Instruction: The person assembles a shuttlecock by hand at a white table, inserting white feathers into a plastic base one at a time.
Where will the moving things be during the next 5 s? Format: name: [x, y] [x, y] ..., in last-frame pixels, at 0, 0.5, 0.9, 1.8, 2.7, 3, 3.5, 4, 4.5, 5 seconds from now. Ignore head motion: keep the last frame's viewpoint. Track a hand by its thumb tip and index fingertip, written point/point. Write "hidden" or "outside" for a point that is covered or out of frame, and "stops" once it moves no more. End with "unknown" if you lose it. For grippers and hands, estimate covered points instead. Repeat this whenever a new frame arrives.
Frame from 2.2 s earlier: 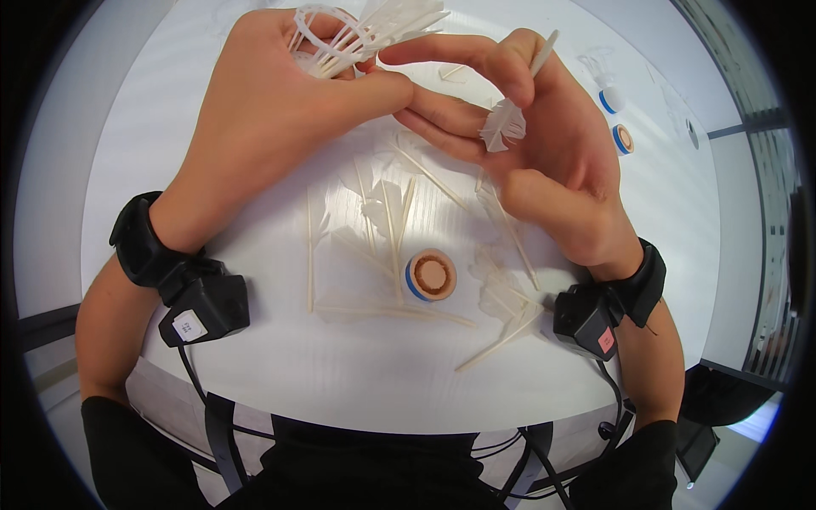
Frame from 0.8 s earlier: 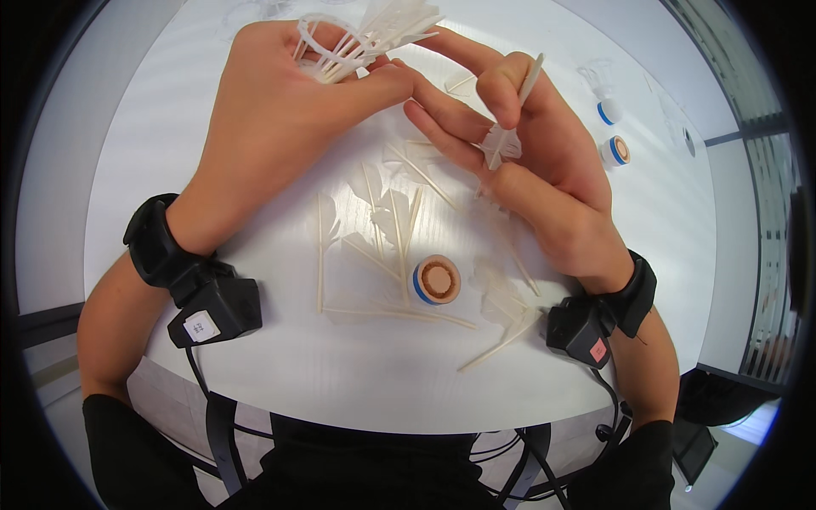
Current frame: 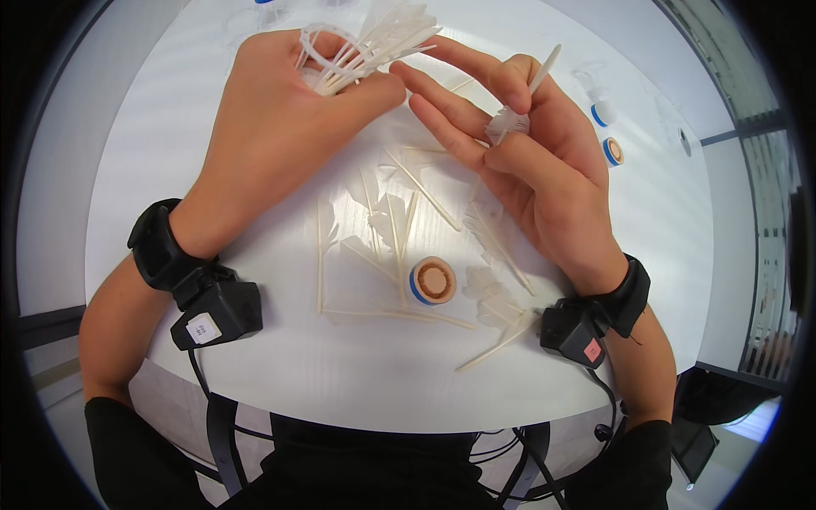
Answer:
partly assembled shuttlecock: [357, 51] [353, 55] [378, 106] [377, 74] [409, 46] [393, 46] [399, 48] [399, 45] [398, 52] [399, 53]
white feather: [518, 108] [531, 100] [521, 106] [515, 109] [509, 122] [502, 121] [506, 127] [513, 123] [509, 123] [506, 124]
left hand: [379, 89]/[364, 90] [393, 87]/[381, 76] [415, 147]/[402, 121] [412, 119]/[415, 83] [396, 61]/[407, 46] [395, 61]/[398, 28] [398, 65]/[403, 49] [385, 61]/[400, 63] [395, 63]/[398, 75] [396, 72]/[397, 79]
right hand: [497, 156]/[508, 113] [511, 126]/[525, 109] [512, 134]/[534, 101] [521, 82]/[498, 103] [505, 79]/[471, 139] [500, 87]/[464, 148] [517, 82]/[459, 152] [516, 82]/[520, 143] unknown

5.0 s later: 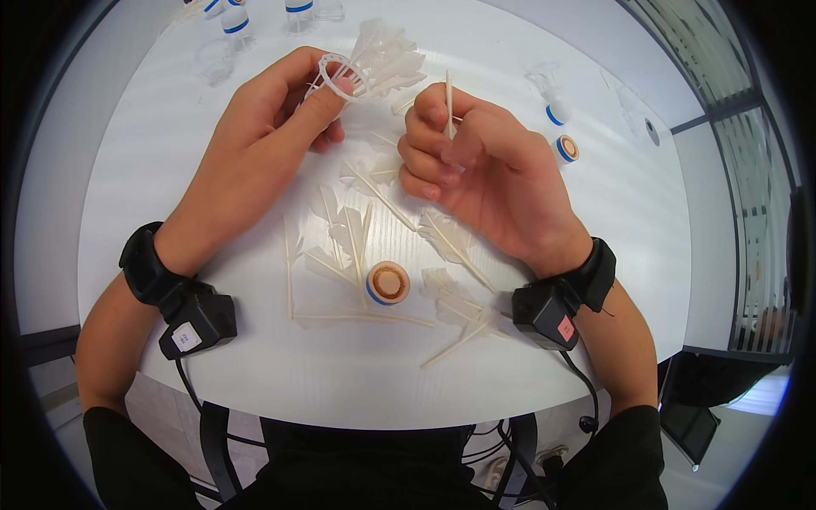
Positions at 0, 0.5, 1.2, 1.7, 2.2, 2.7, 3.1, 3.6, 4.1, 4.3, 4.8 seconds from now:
partly assembled shuttlecock: [354, 71] [354, 71] [327, 81] [334, 84] [357, 119] stops
left hand: [351, 89]/[355, 95] [353, 89]/[356, 95] [312, 105]/[355, 27] [306, 109]/[365, 80] [367, 170]/[384, 138] [374, 177]/[383, 145] [382, 175]/[388, 144] [387, 177]/[389, 147] [384, 173]/[384, 149] [387, 167]/[388, 143] [368, 168]/[385, 57]
right hand: [448, 157]/[453, 127] [453, 159]/[448, 123] [444, 150]/[439, 120] [435, 156]/[432, 122] [420, 153]/[418, 122] [412, 158]/[389, 128] [415, 172]/[381, 100] [419, 174]/[386, 102] [404, 186]/[384, 118] [415, 177]/[388, 114] [427, 166]/[379, 108]

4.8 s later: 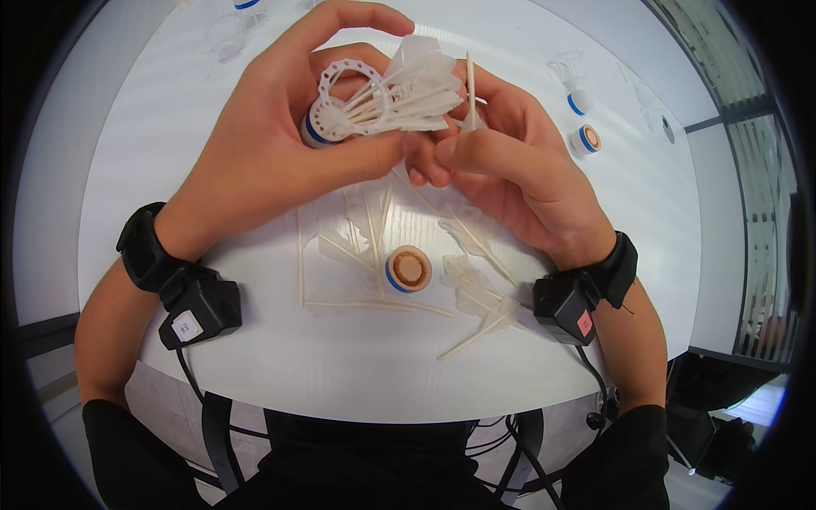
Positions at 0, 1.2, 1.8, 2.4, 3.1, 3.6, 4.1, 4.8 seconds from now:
partly assembled shuttlecock: [376, 99] [379, 118] [390, 130] [382, 180] [390, 147] [379, 124] [379, 156] [397, 177]
white feather: [472, 112] [472, 128] hidden hidden hidden [459, 140] [455, 139] [447, 136]
left hand: [387, 149]/[408, 34] [376, 169]/[408, 81] [402, 209]/[431, 82] [403, 227]/[435, 114] [402, 211]/[439, 99] [404, 206]/[430, 102] [390, 201]/[400, 105] [408, 207]/[394, 112]
right hand: [453, 149]/[401, 86] [429, 164]/[462, 128] [431, 166]/[391, 127] [396, 200]/[367, 148] [449, 163]/[378, 123] [449, 172]/[379, 124] [407, 175]/[372, 131] [440, 173]/[376, 134]

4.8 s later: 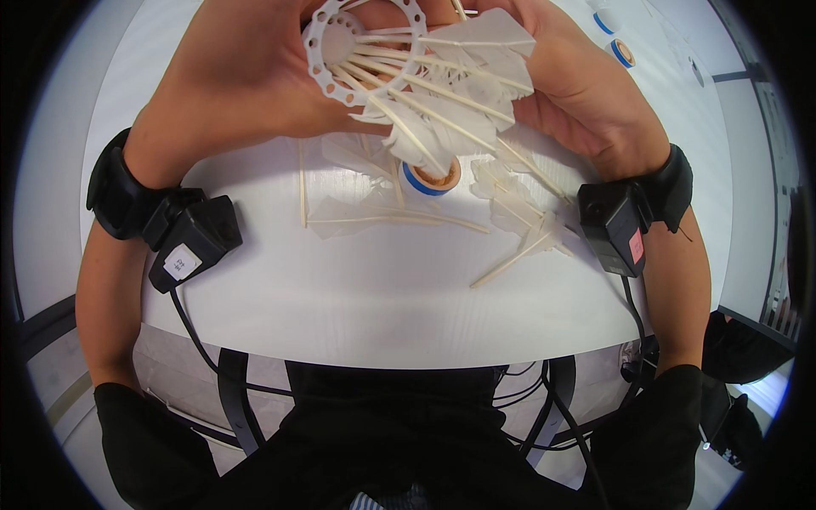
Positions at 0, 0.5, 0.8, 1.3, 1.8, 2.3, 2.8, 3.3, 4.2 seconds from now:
partly assembled shuttlecock: [405, 66] [381, 30] [387, 45] [429, 99] [400, 116] [381, 73] [383, 58] [373, 53] [372, 116]
white feather: [464, 15] hidden hidden hidden hidden hidden hidden hidden [470, 56]
left hand: [423, 100]/outside [392, 116]/outside [380, 126]/outside [412, 189]/outside [409, 185]/[448, 23] [403, 196]/[429, 20] [406, 183]/[445, 11] [393, 161]/[420, 3] [361, 205]/[413, 42]
right hand: [460, 48]/[377, 28] [463, 60]/[376, 24] [430, 58]/[366, 22] [492, 75]/[405, 20] [482, 58]/[405, 39] [453, 70]/[361, 37] [465, 69]/[366, 25] [461, 67]/[356, 26] [413, 101]/[353, 69]

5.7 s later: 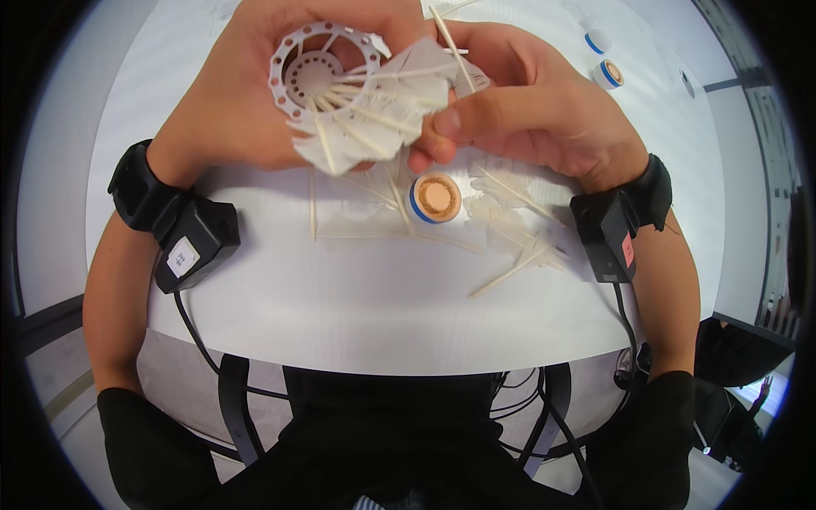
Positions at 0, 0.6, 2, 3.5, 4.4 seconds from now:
partly assembled shuttlecock: [357, 92] [357, 104] [360, 99] [382, 83] outside
white feather: [464, 69] [467, 63] [473, 58] [449, 25] [452, 49]
left hand: [394, 138]/[398, 105] [403, 148]/[414, 112] [410, 132]/[393, 116] [411, 122]/[386, 96] [322, 5]/[319, 5]
right hand: [449, 126]/[374, 69] [471, 86]/[385, 64] [479, 68]/[405, 51] [457, 116]/[386, 50] [432, 42]/[399, 73]

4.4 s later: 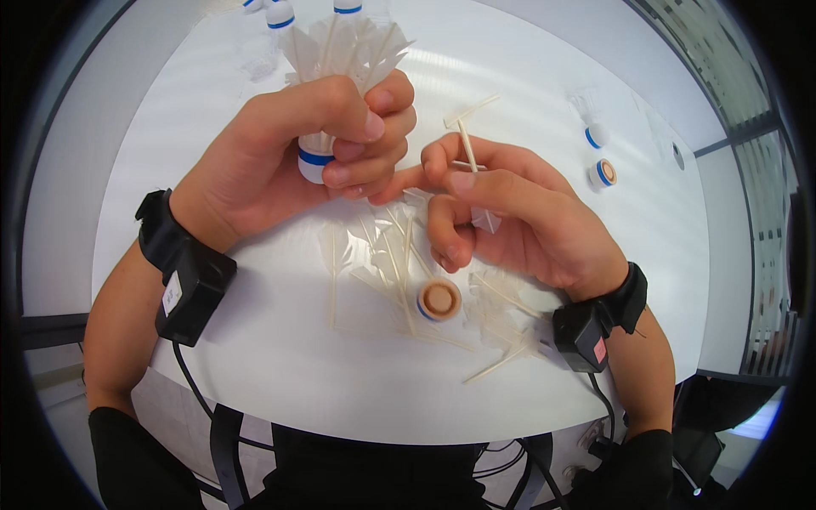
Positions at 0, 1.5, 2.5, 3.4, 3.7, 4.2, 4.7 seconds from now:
partly assembled shuttlecock: [331, 96] [374, 147] [375, 140] [372, 142] [378, 185] [379, 191] [370, 215]
white feather: [477, 178] [459, 195] [460, 196] [459, 200] [465, 219] [466, 225] [469, 235]
left hand: [370, 122]/[365, 117] [421, 258]/[411, 156] [429, 257]/[417, 148] [432, 253]/[416, 155] [419, 240]/[383, 178] [415, 241]/[382, 187] [419, 254]/[397, 233]
right hand: [462, 172]/[427, 194] [457, 147]/[426, 234] [455, 148]/[418, 227] [452, 158]/[422, 230] [448, 173]/[400, 209] [458, 181]/[401, 209] [452, 183]/[396, 209]

